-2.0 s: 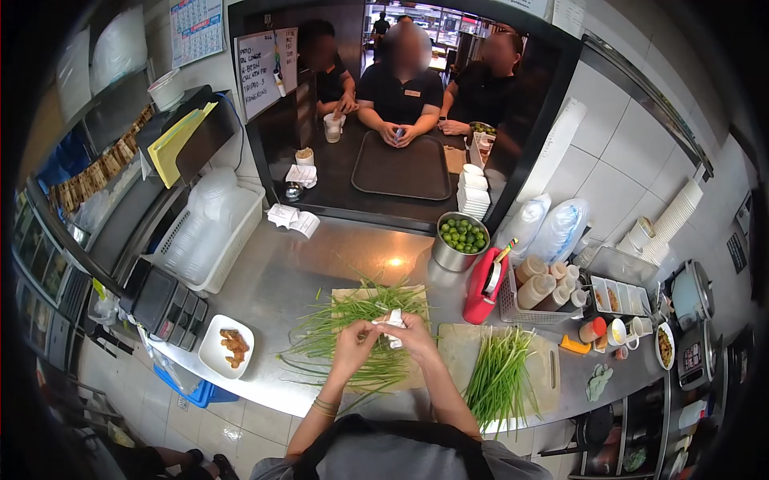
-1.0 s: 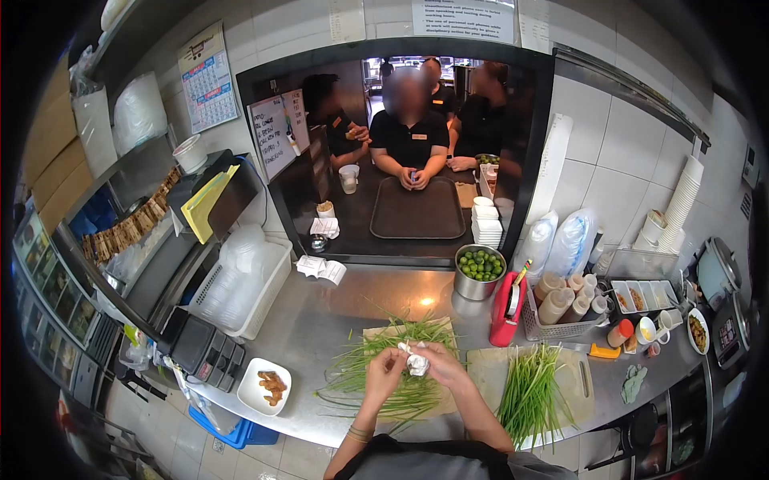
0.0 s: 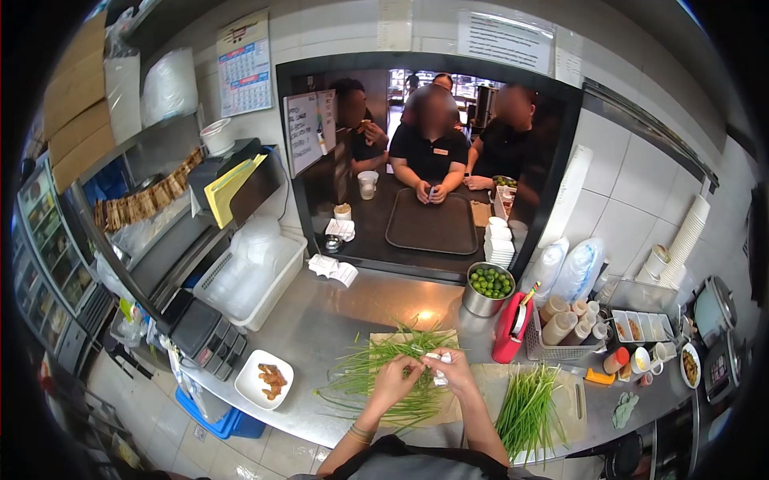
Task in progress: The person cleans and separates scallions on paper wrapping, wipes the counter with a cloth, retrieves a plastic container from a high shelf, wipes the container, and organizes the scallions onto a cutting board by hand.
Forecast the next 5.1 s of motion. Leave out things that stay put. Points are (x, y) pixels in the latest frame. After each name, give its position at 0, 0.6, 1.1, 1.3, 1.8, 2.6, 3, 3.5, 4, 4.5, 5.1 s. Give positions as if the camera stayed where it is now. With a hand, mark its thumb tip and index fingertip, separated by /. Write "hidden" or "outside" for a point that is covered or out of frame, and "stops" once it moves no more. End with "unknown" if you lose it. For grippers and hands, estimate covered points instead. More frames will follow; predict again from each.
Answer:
crumpled white tissue: (440, 370) (427, 377) (450, 375) (448, 367) (448, 378) (446, 401) (460, 378) (461, 353) (435, 372) (434, 376) (434, 360)
small bunch of scallion stalks: (415, 364) (404, 358) (406, 331) (404, 340) (395, 389) (403, 406) (423, 383) (424, 357) (416, 366) (422, 369) (424, 345)
left hand: (421, 368)/(417, 367) (406, 348)/(407, 347) (382, 308)/(386, 304) (386, 324)/(389, 321) (393, 388)/(396, 372) (401, 397)/(409, 395) (417, 385)/(421, 379) (419, 365)/(418, 362) (423, 368)/(421, 365) (425, 372)/(424, 370) (426, 337)/(427, 336)
right hand: (424, 359)/(427, 360) (410, 363)/(405, 361) (437, 357)/(432, 360) (442, 349)/(438, 348) (446, 377)/(440, 371) (443, 402)/(441, 399) (455, 381)/(454, 377) (449, 347)/(444, 344) (440, 357)/(429, 355) (434, 363)/(433, 362) (432, 345)/(428, 340)

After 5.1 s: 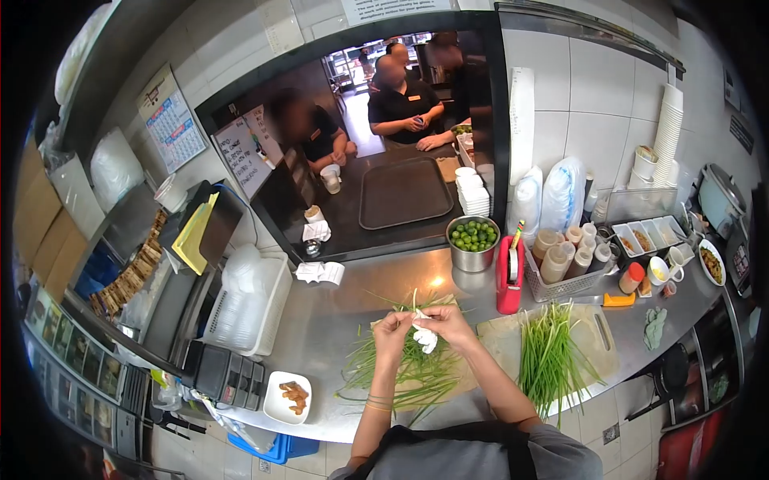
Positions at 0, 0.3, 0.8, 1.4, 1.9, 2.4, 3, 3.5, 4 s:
crumpled white tissue: (424, 336) (424, 330) (432, 339) (448, 328) (431, 345) (451, 357) (438, 333) (451, 335) (446, 364)
small bunch of scallion stalks: (410, 324) (410, 312) (377, 270) (384, 278) (396, 309) (379, 318) (381, 330) (399, 367) (416, 372)
left hand: (410, 315)/(411, 314) (408, 301)/(408, 300) (353, 245)/(357, 246) (371, 256)/(375, 257) (379, 289)/(382, 288) (370, 307)/(371, 306) (376, 326)/(377, 316) (395, 352)/(406, 345) (428, 363)/(432, 363)
right hand: (416, 321)/(412, 318) (414, 317)/(416, 319) (419, 333)/(422, 332) (427, 311)/(423, 310) (411, 323)/(404, 326) (441, 334)/(438, 338) (432, 332)/(434, 330) (444, 337)/(443, 329) (421, 349)/(414, 346)

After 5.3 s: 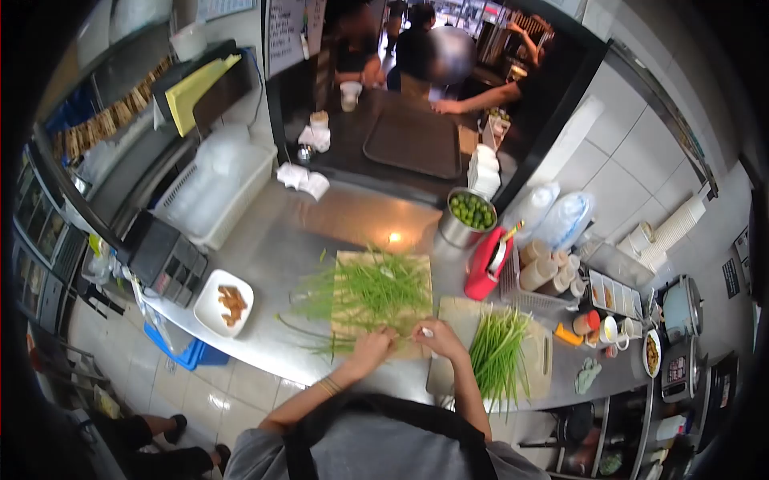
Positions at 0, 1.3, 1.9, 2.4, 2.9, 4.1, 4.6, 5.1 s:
crumpled white tissue: (427, 332) (415, 292) (421, 271) (409, 299) (411, 290) (411, 299) (412, 305) (411, 313)
small bunch of scallion stalks: (387, 340) (387, 269) (378, 272) (375, 272) (375, 270) (378, 261) (378, 247) (372, 243)
left hand: (393, 344)/(391, 336) (392, 267)/(392, 267) (382, 270)/(384, 272) (385, 269)/(386, 268) (381, 265)/(377, 263) (368, 246)/(367, 249) (359, 231)/(359, 233) (356, 223)/(359, 225)
right hand: (415, 336)/(417, 331) (402, 267)/(403, 267) (412, 265)/(414, 262) (392, 277)/(391, 272) (394, 279)/(396, 276) (396, 274)/(390, 273) (416, 279)/(410, 280) (406, 284)/(400, 284)

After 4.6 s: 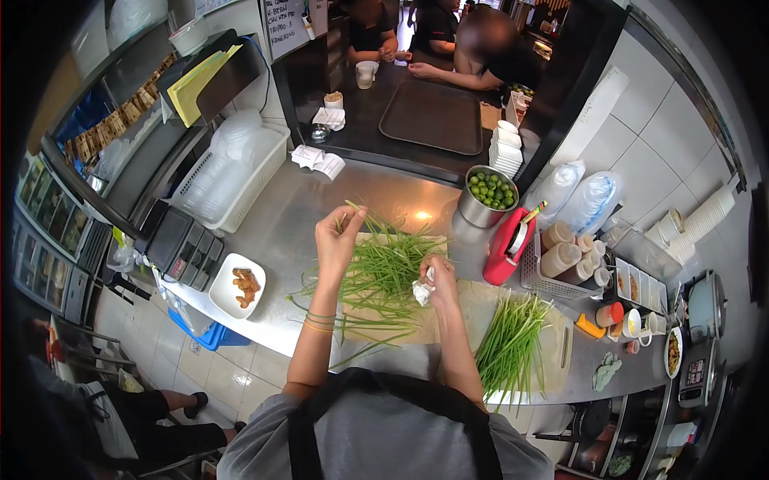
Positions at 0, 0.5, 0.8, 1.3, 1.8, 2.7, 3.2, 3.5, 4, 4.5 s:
crumpled white tissue: (423, 289) (419, 298) (427, 280) (431, 317) (439, 309) (446, 286) (427, 324) (445, 308) (431, 314) (429, 308)
small bunch of scallion stalks: (382, 228) (375, 225) (349, 236) (356, 309) (388, 314) (393, 233) (387, 324) (397, 317) (409, 269) (397, 243)
left hand: (361, 212)/(362, 214) (357, 204)/(362, 205) (330, 214)/(340, 212) (350, 292)/(352, 284) (397, 317)/(395, 307) (416, 235)/(413, 226) (396, 326)/(394, 320) (399, 325)/(398, 319) (421, 271)/(421, 270) (388, 219)/(394, 212)
right hand: (427, 262)/(421, 262) (415, 268)/(409, 267) (412, 251)/(413, 254) (425, 321)/(424, 317) (427, 310)/(429, 306) (433, 287)/(436, 280) (422, 327)/(421, 322) (437, 311)/(439, 308) (427, 278)/(415, 274) (417, 274)/(405, 271)

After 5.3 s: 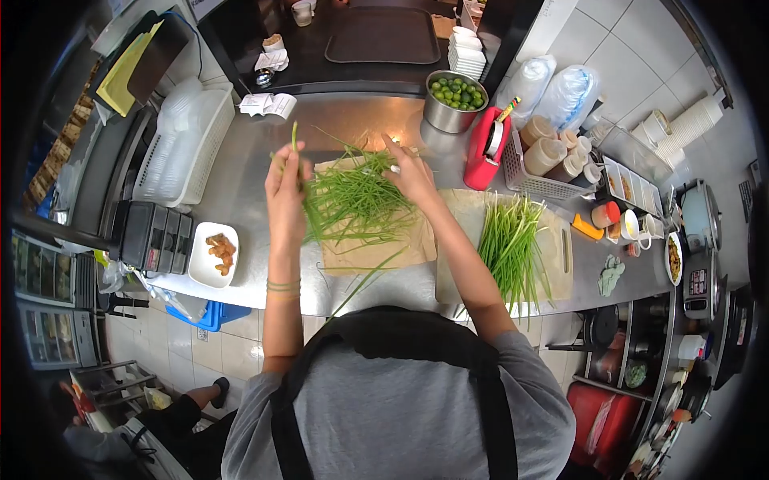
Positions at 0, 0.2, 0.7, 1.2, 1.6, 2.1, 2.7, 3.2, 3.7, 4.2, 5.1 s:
crumpled white tissue: (395, 169) (407, 225) (407, 229) (408, 183) (391, 198) (397, 178) (391, 194) (374, 188) (379, 188) (410, 170) (409, 175)
small bunch of scallion stalks: (300, 180) (296, 239) (370, 234) (351, 178) (362, 162) (323, 120) (309, 156) (296, 202) (307, 220) (395, 253) hidden
left hand: (293, 152)/(302, 146) (286, 200)/(293, 194) (391, 240)/(388, 237) (366, 174)/(362, 170) (376, 159)/(375, 157) (324, 89)/(324, 91) (313, 123)/(313, 126) (278, 162)/(288, 152) (288, 175)/(300, 168) (425, 220)/(428, 217) (473, 266)/(484, 237)
right hand: (386, 168)/(389, 156) (403, 234)/(400, 229) (406, 231)/(405, 227) (389, 154)/(391, 154) (383, 162)/(375, 165) (380, 143)/(374, 145) (390, 162)/(386, 164) (368, 189)/(377, 190) (372, 186)/(381, 184) (391, 167)/(400, 150) (392, 165)/(396, 157)

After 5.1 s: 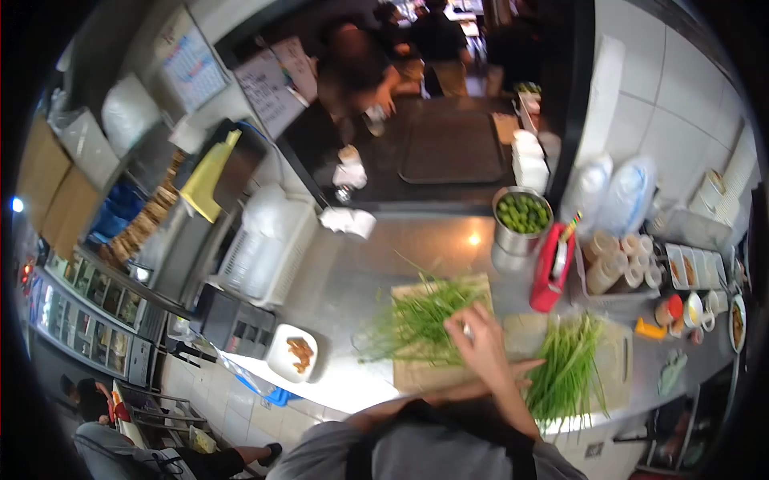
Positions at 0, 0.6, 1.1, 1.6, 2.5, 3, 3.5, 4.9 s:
crumpled white tissue: (466, 330) (501, 319) (502, 304) (470, 322) (472, 294) (495, 321) (477, 328) hidden
left hand: (528, 391)/(542, 362) (427, 374)/(425, 352) (409, 273)/(410, 271) (392, 313)/(395, 303) (401, 403)/(392, 355) (389, 385)/(369, 338) (392, 370)/(384, 335) (434, 347)/(439, 332)
right hand: (452, 321)/(456, 313) (495, 287)/(505, 277) (495, 301)/(505, 287) (441, 320)/(431, 305) (458, 298)/(478, 273) (471, 314)/(494, 273) (469, 346)/(485, 303) (431, 390)/(432, 380)

